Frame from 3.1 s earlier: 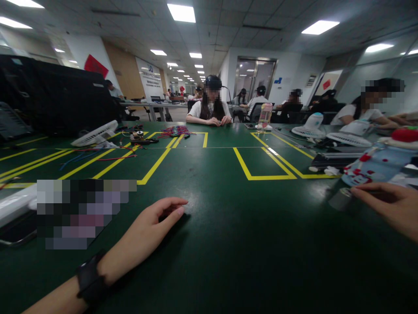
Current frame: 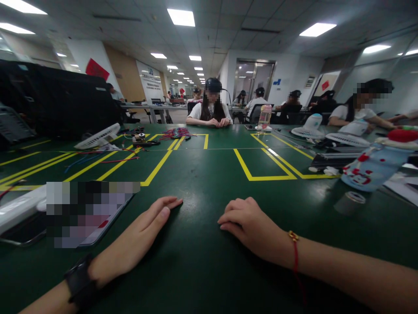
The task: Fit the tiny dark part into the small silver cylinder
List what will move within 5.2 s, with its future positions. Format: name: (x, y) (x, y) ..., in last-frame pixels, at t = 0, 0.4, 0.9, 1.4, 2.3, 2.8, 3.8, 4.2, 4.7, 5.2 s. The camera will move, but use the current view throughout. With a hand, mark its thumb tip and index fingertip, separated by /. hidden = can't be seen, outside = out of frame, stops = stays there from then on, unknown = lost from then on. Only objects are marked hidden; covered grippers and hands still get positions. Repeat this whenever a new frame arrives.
small silver cylinder: (349, 203) (349, 203) (349, 203) (349, 203) (237, 216) (234, 218) (348, 201) stops
tiny dark part: hidden hidden hidden hidden hidden (236, 211) (223, 227) (266, 215) (312, 202) (353, 190)
left hand: (169, 208)/(181, 200) (171, 204)/(182, 201) (170, 206)/(181, 200) (171, 206)/(182, 201) (177, 212)/(184, 202) (234, 205)/(238, 208) (187, 219)/(190, 207) (186, 220)/(190, 210) stops
right hand: (226, 225)/(221, 223) (352, 185)/(357, 186) unknown

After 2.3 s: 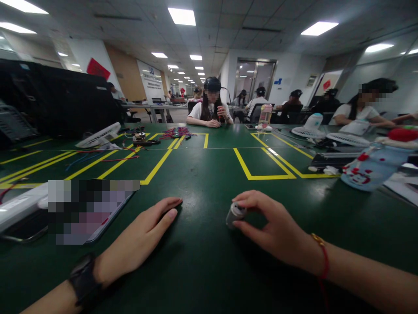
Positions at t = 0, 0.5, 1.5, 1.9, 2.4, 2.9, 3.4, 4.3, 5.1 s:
small silver cylinder: (235, 215) (232, 216) (347, 200) (347, 200) (347, 200) (347, 200) (347, 200) (300, 195) (228, 220)
tiny dark part: hidden (235, 210) (221, 226) (264, 214) (311, 201) (352, 190) hidden hidden (228, 214)
left hand: (176, 210)/(183, 200) (232, 203)/(236, 206) (186, 217)/(189, 206) (185, 218)/(189, 208) (186, 218)/(191, 210) (185, 220)/(191, 210) (186, 221)/(191, 209) (187, 221)/(192, 210) (220, 208)/(226, 208)
right hand: (243, 224)/(241, 207) (235, 230)/(235, 201) (318, 200)/(328, 180) (236, 212)/(234, 213) (358, 190)/(365, 194) (359, 193)/(359, 191) (359, 191)/(364, 193) (306, 201)/(303, 182) (229, 236)/(223, 206)

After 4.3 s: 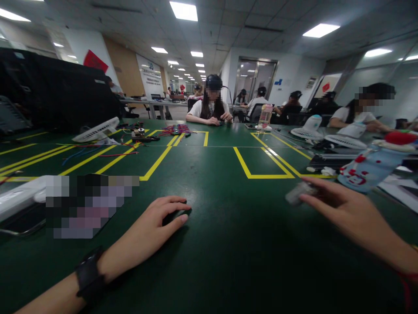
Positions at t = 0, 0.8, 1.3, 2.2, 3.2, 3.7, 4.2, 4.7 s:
small silver cylinder: (298, 194) (228, 217) (251, 207) (339, 199) (339, 199) (339, 199) (297, 206) (228, 218)
tiny dark part: hidden (228, 211) (220, 225) (220, 225) hidden hidden hidden hidden
left hand: (187, 217)/(192, 206) (221, 205)/(227, 205) (206, 217)/(210, 197) (171, 206)/(173, 183) (174, 208)/(178, 186) (174, 209)/(177, 187) (174, 208)/(178, 188) (182, 209)/(187, 195)
right hand: (305, 200)/(302, 182) (229, 232)/(223, 203) (254, 214)/(249, 192) (235, 217)/(230, 221) (339, 185)/(344, 186) (346, 188)/(356, 190) unknown

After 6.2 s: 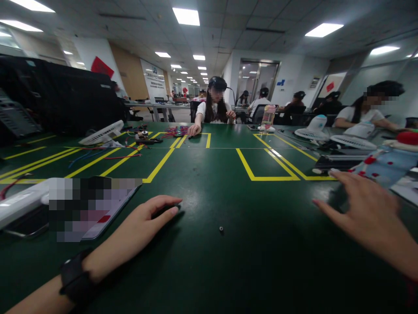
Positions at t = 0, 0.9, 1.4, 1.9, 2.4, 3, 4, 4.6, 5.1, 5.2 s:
small silver cylinder: hidden (348, 204) (348, 204) (339, 196) (227, 228) (237, 223) (344, 203) stops
left hand: (178, 209)/(183, 200) (181, 213)/(186, 206) (181, 214)/(185, 209) (182, 214)/(187, 209) (192, 212)/(197, 206) (221, 227)/(228, 226) (178, 217)/(184, 203) stops

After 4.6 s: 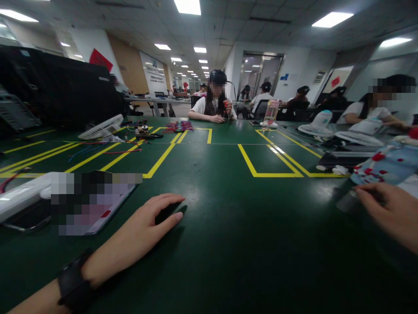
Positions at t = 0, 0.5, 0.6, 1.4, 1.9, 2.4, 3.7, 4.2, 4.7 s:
small silver cylinder: (347, 201) (347, 201) (347, 201) (226, 220) (237, 220) (303, 200) (343, 201) stops
tiny dark part: hidden hidden hidden (226, 212) (223, 219) (221, 229) hidden hidden hidden
left hand: (182, 214)/(186, 198) (180, 215)/(185, 199) (180, 216)/(185, 199) (202, 212)/(207, 201) (219, 218)/(224, 221) (183, 201)/(188, 197) (179, 207)/(184, 204) stops
right hand: (356, 190)/(358, 192) (360, 191)/(363, 195) (359, 194)/(360, 192) (228, 234)/(222, 200) (239, 232)/(231, 210) (302, 202)/(301, 185) (349, 191)/(354, 194) (355, 189)/(361, 194) (352, 201)/(354, 190)

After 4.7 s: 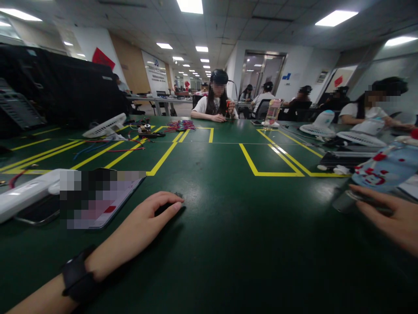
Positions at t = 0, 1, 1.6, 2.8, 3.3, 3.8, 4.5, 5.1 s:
small silver cylinder: (345, 201) (235, 217) (311, 193) (341, 203) (341, 203) (343, 201) (235, 219) (241, 223)
tiny dark part: hidden (224, 198) (225, 226) hidden hidden hidden (233, 211) (229, 214)
left hand: (182, 205)/(186, 202) (224, 204)/(228, 206) (188, 209)/(195, 199) (184, 216)/(193, 207) (184, 216)/(193, 207) (183, 217)/(193, 208) (230, 213)/(239, 212) (226, 216)/(235, 216)
right hand: (353, 200)/(355, 189) (241, 231)/(235, 195) (314, 198)/(314, 181) (347, 189)/(349, 193) unknown

